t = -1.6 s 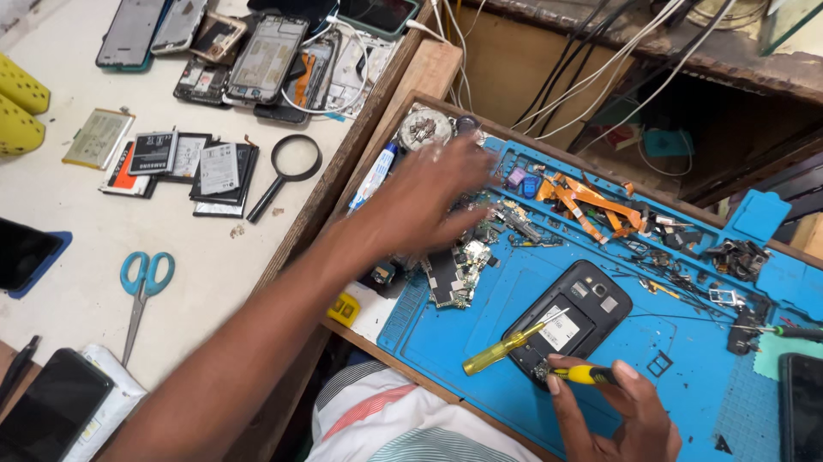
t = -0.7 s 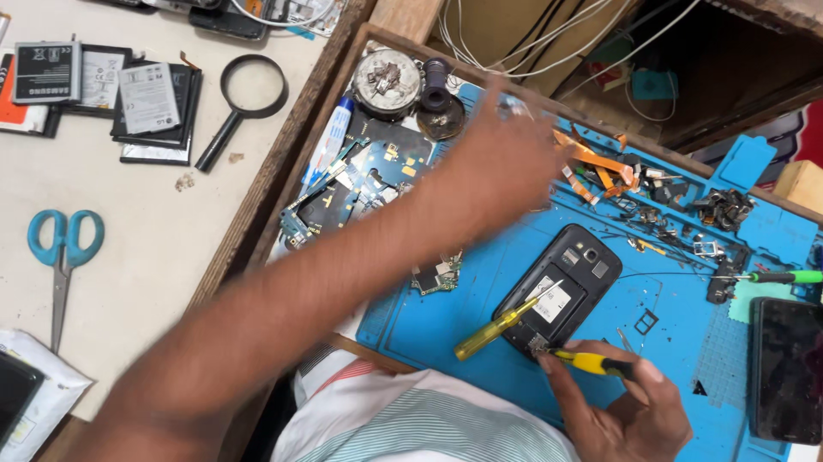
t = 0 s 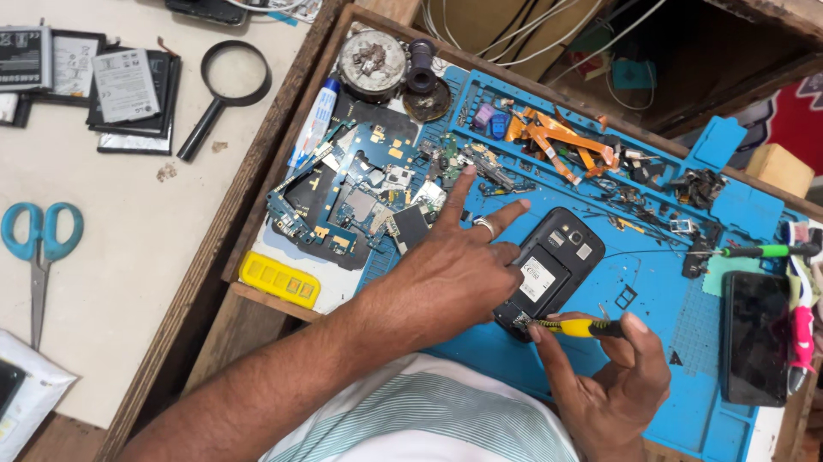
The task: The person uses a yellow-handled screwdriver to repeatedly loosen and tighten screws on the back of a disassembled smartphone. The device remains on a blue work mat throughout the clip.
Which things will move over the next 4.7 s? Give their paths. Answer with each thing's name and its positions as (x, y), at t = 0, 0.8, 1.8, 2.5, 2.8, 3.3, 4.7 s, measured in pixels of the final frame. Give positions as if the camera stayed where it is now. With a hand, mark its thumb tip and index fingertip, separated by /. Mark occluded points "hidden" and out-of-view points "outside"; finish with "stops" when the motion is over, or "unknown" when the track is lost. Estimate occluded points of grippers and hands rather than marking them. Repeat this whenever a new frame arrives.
yellow and black screwdriver: (579, 329) (625, 327) (625, 333) (623, 329) (658, 323) (637, 324) (643, 322)
left hand: (476, 311)/(488, 292) (526, 335)/(532, 277) (531, 334)/(532, 279) (531, 336)/(530, 281) (530, 334)/(529, 279) (528, 330)/(528, 276) (527, 327)/(525, 272)
right hand: (538, 334)/(629, 318) (575, 328)/(676, 311) (570, 344)/(670, 325) (578, 337)/(674, 311) (604, 336)/(716, 311) (587, 336)/(694, 308) (594, 330)/(700, 306)

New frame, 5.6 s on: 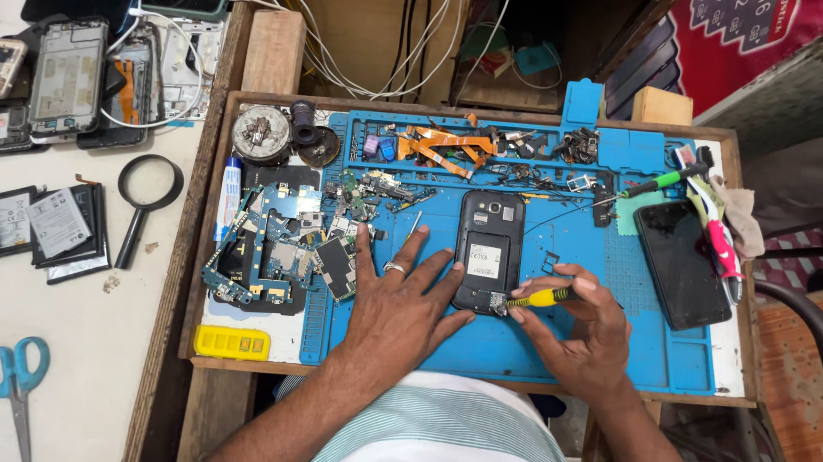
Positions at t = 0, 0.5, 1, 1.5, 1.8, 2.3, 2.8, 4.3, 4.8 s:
yellow and black screwdriver: (543, 298) (542, 305) (547, 295) (545, 293) (545, 290) (562, 303) (568, 277) (546, 289) (551, 287)
left hand: (469, 320)/(454, 272) (470, 322)/(457, 272) (471, 321)/(458, 271) (469, 321)/(458, 272) (469, 322)/(456, 272) (467, 339)/(456, 291) (474, 320)/(465, 285) stops
right hand: (515, 315)/(568, 280) (515, 318)/(566, 289) (509, 314)/(578, 274) (515, 311)/(579, 267) (512, 304)/(583, 260) (533, 321)/(602, 280) (542, 293)/(614, 253) (522, 302)/(585, 268) (527, 300)/(591, 263)

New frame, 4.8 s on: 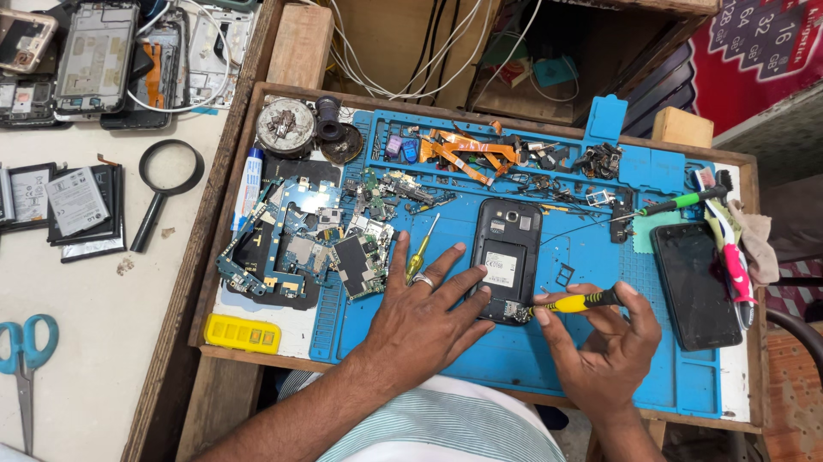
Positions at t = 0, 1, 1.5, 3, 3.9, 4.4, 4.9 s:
yellow and black screwdriver: (572, 303) (562, 309) (547, 322) (551, 302) (556, 300) (555, 299) (569, 296)
right hand: (546, 314)/(616, 281) (538, 317)/(603, 282) (521, 320)/(582, 308) (528, 316)/(579, 273) (527, 313)/(591, 267) (527, 318)/(580, 267) (539, 312)/(606, 269)

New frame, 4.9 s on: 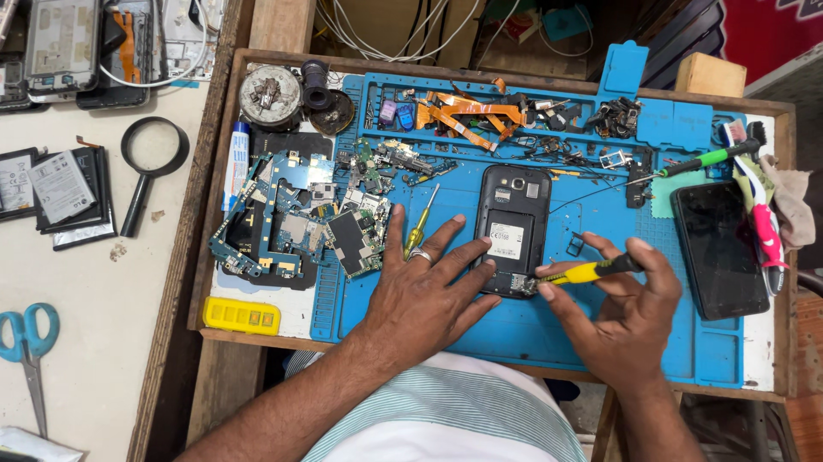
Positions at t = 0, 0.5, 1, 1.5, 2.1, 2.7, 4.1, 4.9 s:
yellow and black screwdriver: (583, 272) (574, 272) (579, 269) (567, 281) (571, 291) (561, 289) (565, 283) (590, 274)
right hand: (549, 289)/(625, 243) (541, 286)/(612, 240) (546, 286)/(620, 237) (537, 291)/(593, 239) (531, 296)/(603, 273) (531, 303)/(587, 267) (526, 304)/(596, 263) (549, 288)/(637, 246)

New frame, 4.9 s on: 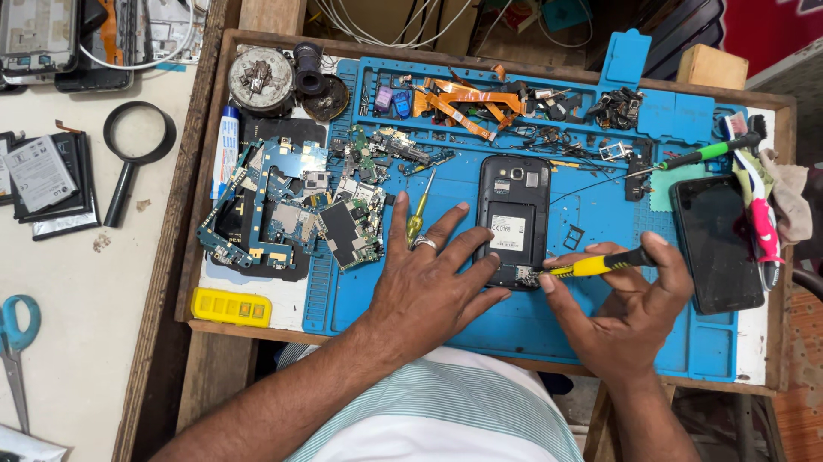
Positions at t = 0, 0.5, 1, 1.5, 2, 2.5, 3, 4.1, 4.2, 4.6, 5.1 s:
yellow and black screwdriver: (592, 266) (589, 264) (571, 280) (571, 274) (574, 274) (576, 273) (568, 278) (575, 274) (600, 267) (628, 249) (610, 247)
right hand: (549, 280)/(641, 238) (549, 280)/(634, 232) (538, 288)/(605, 255) (540, 283)/(603, 241) (527, 291)/(607, 249) (537, 279)/(619, 239) (536, 294)/(596, 252) (544, 291)/(607, 248) (558, 283)/(643, 230) (578, 269)/(691, 215) (568, 272)/(657, 212)

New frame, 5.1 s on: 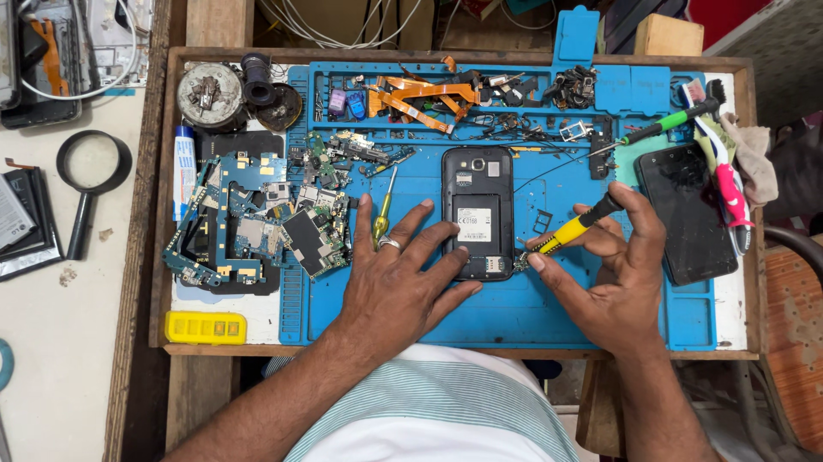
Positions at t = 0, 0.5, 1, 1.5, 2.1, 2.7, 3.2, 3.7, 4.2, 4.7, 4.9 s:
yellow and black screwdriver: (572, 230) (553, 237) (549, 241) (551, 240) (534, 258) (537, 268) (546, 258) (536, 269) (534, 277) (541, 259) (544, 254)
right hand: (537, 258)/(611, 189) (519, 264)/(544, 225) (518, 265)/(541, 228) (515, 268)/(530, 238) (510, 276)/(560, 235) (506, 286)/(556, 243) (513, 270)/(589, 221) (507, 281)/(557, 252) (504, 289)/(549, 256) (515, 278)/(583, 244) (514, 280)/(591, 238)

